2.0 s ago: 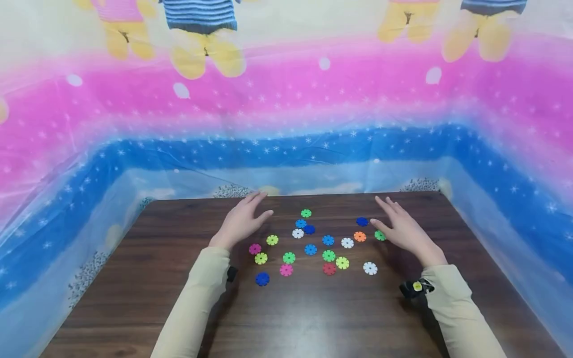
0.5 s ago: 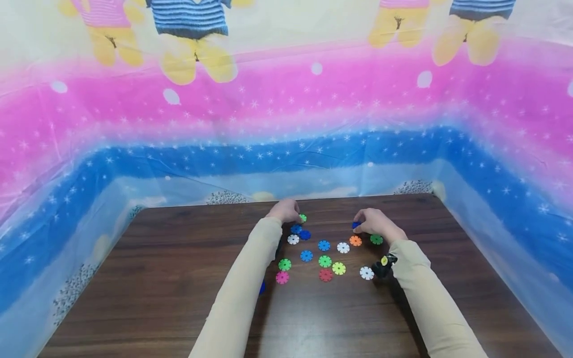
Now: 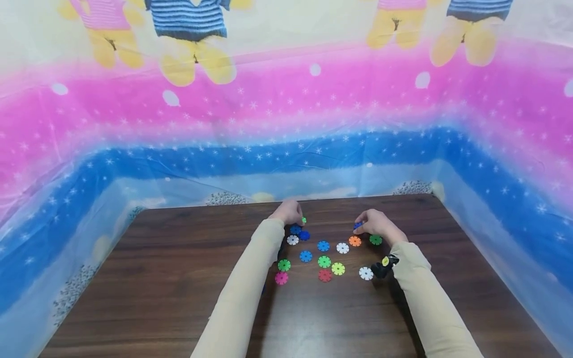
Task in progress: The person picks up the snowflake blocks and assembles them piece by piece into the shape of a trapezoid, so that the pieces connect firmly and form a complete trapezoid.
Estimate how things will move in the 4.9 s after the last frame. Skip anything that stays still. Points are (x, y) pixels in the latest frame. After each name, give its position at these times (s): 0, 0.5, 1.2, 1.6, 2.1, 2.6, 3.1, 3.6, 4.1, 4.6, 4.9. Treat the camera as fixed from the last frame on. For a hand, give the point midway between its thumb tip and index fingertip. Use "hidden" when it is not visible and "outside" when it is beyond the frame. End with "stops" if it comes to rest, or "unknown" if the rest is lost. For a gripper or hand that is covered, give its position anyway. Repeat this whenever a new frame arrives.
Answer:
green snowflake block: (304, 221) (305, 224) (289, 200) (288, 212) (300, 218) (301, 220) (303, 221) (304, 220) (294, 216) (289, 214) (289, 215)
dark blue snowflake block: (358, 226) (359, 220) (343, 204) (317, 215) (312, 220) (312, 219) (312, 220) (312, 219) (302, 216) (298, 214) (297, 215)
left hand: (295, 219) (298, 220) (284, 197) (281, 209) (294, 217) (294, 218) (296, 220) (297, 219) (288, 216) (285, 216) (284, 215)
right hand: (346, 225) (347, 219) (334, 200) (311, 210) (307, 214) (307, 212) (307, 213) (306, 213) (328, 201) (347, 204) (346, 219)

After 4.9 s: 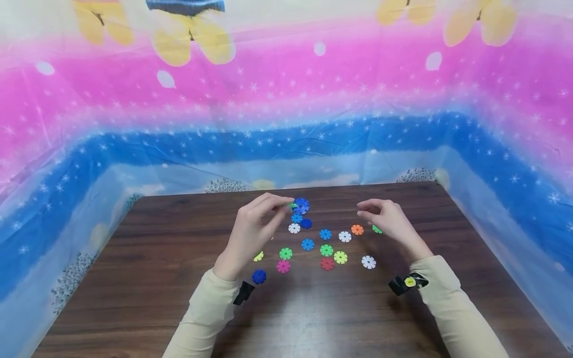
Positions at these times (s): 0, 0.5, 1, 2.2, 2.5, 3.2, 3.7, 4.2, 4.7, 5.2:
dark blue snowflake block: (301, 206) (299, 205) (299, 206) (303, 208) (304, 209) (305, 212) (297, 208) (301, 212) (286, 203) (297, 209)
orange snowflake block: (357, 230) (356, 230) (357, 228) (322, 208) (318, 208) (316, 209) (311, 208) (314, 210) (325, 203) (314, 208)
right hand: (350, 208) (346, 226) (346, 227) (316, 204) (311, 209) (311, 211) (308, 209) (306, 213) (318, 204) (312, 211)

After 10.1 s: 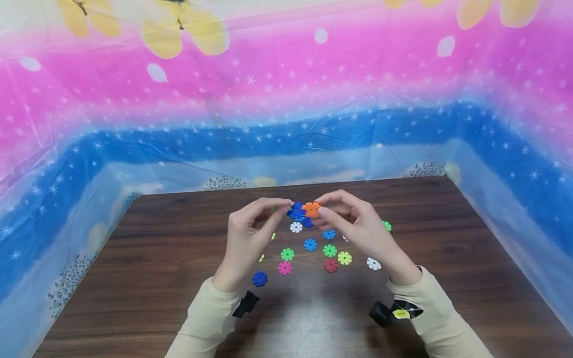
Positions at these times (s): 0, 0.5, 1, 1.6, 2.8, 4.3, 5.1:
dark blue snowflake block: (297, 211) (283, 201) (284, 202) (284, 202) (299, 213) (285, 202) (281, 199)
orange snowflake block: (312, 210) (298, 199) (298, 200) (299, 200) (312, 212) (299, 200) (293, 198)
green snowflake block: (387, 226) (387, 226) (384, 225) (363, 211) (324, 213) (311, 202) (304, 199)
left hand: (284, 206) (270, 196) (272, 195) (273, 196) (287, 206) (272, 196) (268, 194)
right hand: (312, 208) (353, 201) (374, 223) (356, 207) (320, 206) (336, 194) (341, 235)

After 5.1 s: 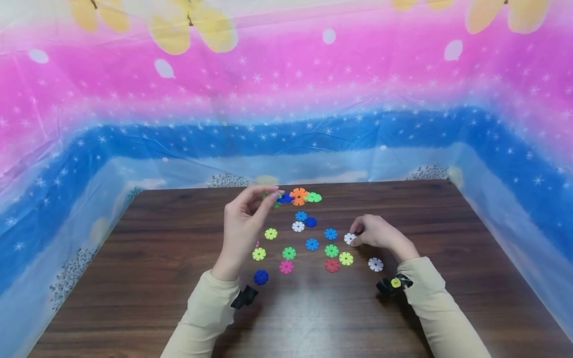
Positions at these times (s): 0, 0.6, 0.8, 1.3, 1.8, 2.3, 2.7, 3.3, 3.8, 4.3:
dark blue snowflake block: (286, 198) (286, 198) (292, 201) (296, 205) (296, 207) (292, 207) stops
orange snowflake block: (298, 197) (300, 197) (305, 201) (309, 205) (310, 206) (306, 205) stops
green snowflake block: (313, 197) (314, 199) (320, 202) (324, 207) (324, 206) (320, 207) stops
white snowflake block: (350, 239) (344, 206) (339, 204) (336, 208) (337, 206) (331, 206) stops
left hand: (273, 192) (275, 192) (279, 194) (283, 198) (286, 199) (282, 200) stops
right hand: (343, 236) (336, 203) (333, 201) (329, 204) (329, 202) (325, 203) stops

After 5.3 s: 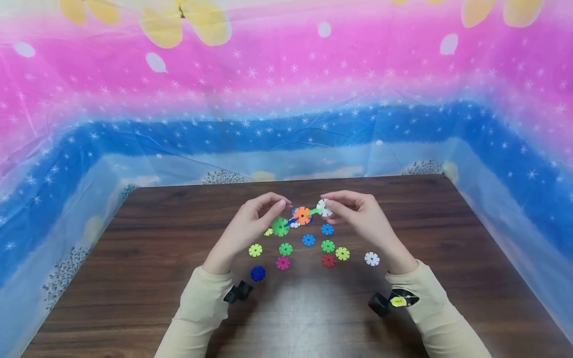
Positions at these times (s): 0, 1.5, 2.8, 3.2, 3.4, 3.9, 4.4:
green snowflake block: (280, 227) (294, 263) (293, 267) (289, 267) stops
dark blue snowflake block: (292, 221) (295, 253) (293, 257) (291, 257) stops
orange snowflake block: (303, 215) (296, 242) (295, 246) stops
green snowflake block: (314, 211) (300, 232) (299, 236) stops
white snowflake block: (324, 208) (301, 223) (302, 226) stops
light blue snowflake block: (327, 229) (321, 222) (313, 224) stops
left hand: (284, 204) (294, 224) (295, 226) stops
right hand: (317, 200) (315, 219) (307, 224) (306, 224) (306, 227) (302, 228) (302, 221)

